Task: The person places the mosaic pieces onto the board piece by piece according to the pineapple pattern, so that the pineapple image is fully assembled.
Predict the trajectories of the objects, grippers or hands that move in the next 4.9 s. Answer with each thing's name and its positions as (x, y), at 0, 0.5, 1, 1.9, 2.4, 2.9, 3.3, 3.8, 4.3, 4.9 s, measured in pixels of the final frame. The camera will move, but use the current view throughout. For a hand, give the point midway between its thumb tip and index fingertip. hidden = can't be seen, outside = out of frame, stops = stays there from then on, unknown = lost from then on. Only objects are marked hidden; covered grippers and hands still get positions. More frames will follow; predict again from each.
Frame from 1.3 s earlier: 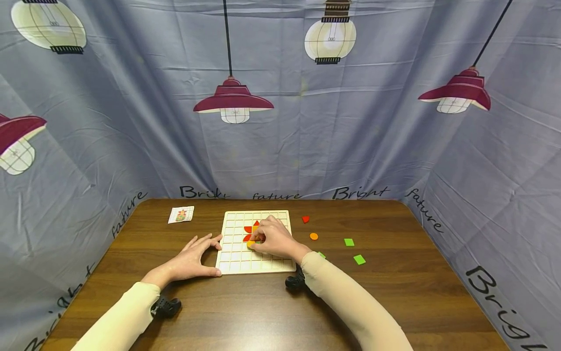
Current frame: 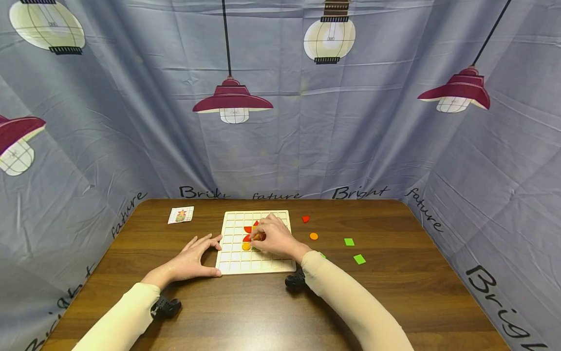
orange round mosaic piece: (314, 236) hidden hidden (314, 237) (314, 238) (314, 237) (314, 237) (313, 237) (305, 233) (271, 245)
right hand: (256, 243) (282, 231) (305, 235) (319, 239) (319, 239) (318, 239) (319, 239) (319, 239) (310, 235) (277, 246)

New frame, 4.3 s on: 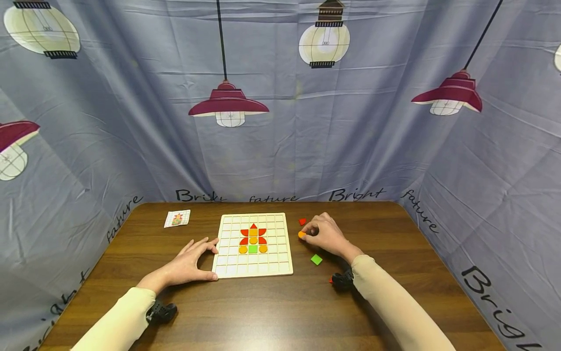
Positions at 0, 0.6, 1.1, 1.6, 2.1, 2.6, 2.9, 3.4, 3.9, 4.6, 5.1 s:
orange round mosaic piece: (302, 235) (268, 248) (257, 257) stops
right hand: (306, 237) (274, 249) (261, 258) (259, 260) (260, 259) (276, 246) (295, 239) (331, 234) (350, 241) (354, 245) (354, 245)

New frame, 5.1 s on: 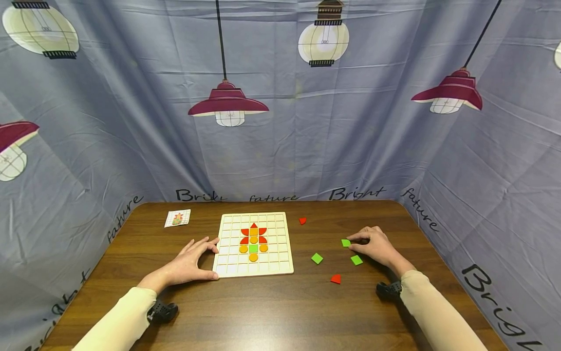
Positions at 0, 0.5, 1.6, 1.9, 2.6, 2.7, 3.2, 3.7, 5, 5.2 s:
green square mosaic piece: (346, 243) (345, 243) (278, 249) (269, 253) (264, 257) stops
right hand: (354, 244) (353, 246) (287, 250) (278, 254) (272, 257) (272, 257) (278, 252) (302, 243) (363, 259) (363, 260)

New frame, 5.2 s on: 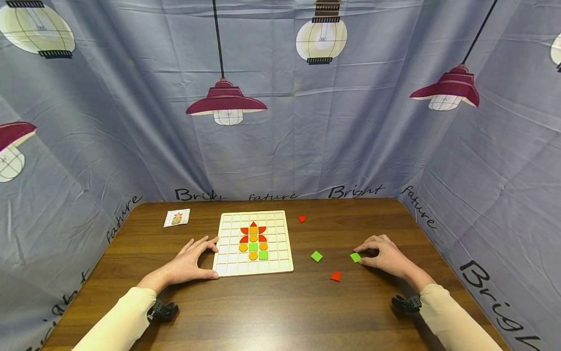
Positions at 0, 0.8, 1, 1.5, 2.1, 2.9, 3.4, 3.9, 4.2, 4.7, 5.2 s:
green square mosaic piece: (356, 257) (354, 257) (353, 256) (345, 253) (300, 241) (246, 255) stops
right hand: (363, 258) (362, 258) (362, 258) (354, 255) (309, 244) (255, 256) (252, 256) (252, 256) (252, 256) (265, 242) (287, 233)

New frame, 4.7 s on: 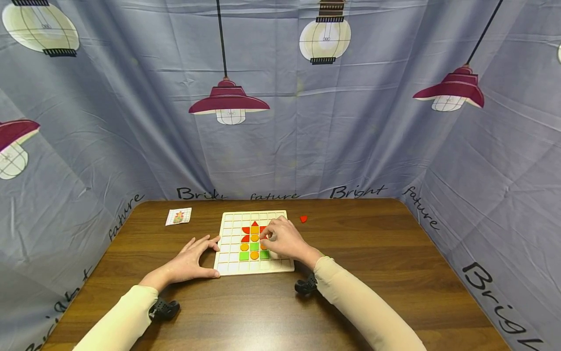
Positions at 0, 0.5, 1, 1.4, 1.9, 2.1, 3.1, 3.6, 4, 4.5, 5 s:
right hand: (266, 242) (289, 233) (313, 236) (319, 233) (311, 221) (310, 219) (309, 219) (309, 219) (309, 219) (309, 220) (304, 221)

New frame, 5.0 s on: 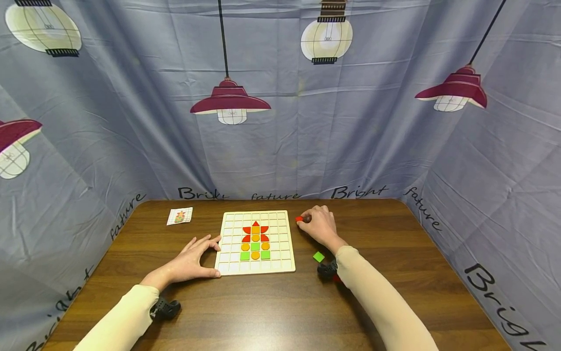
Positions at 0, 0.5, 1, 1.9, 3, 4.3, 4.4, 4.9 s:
red quarter-circle mosaic piece: (299, 219) (282, 232) (267, 261) stops
right hand: (305, 221) (287, 235) (274, 261) (273, 267) (295, 243) (325, 254) (325, 256) (326, 259)

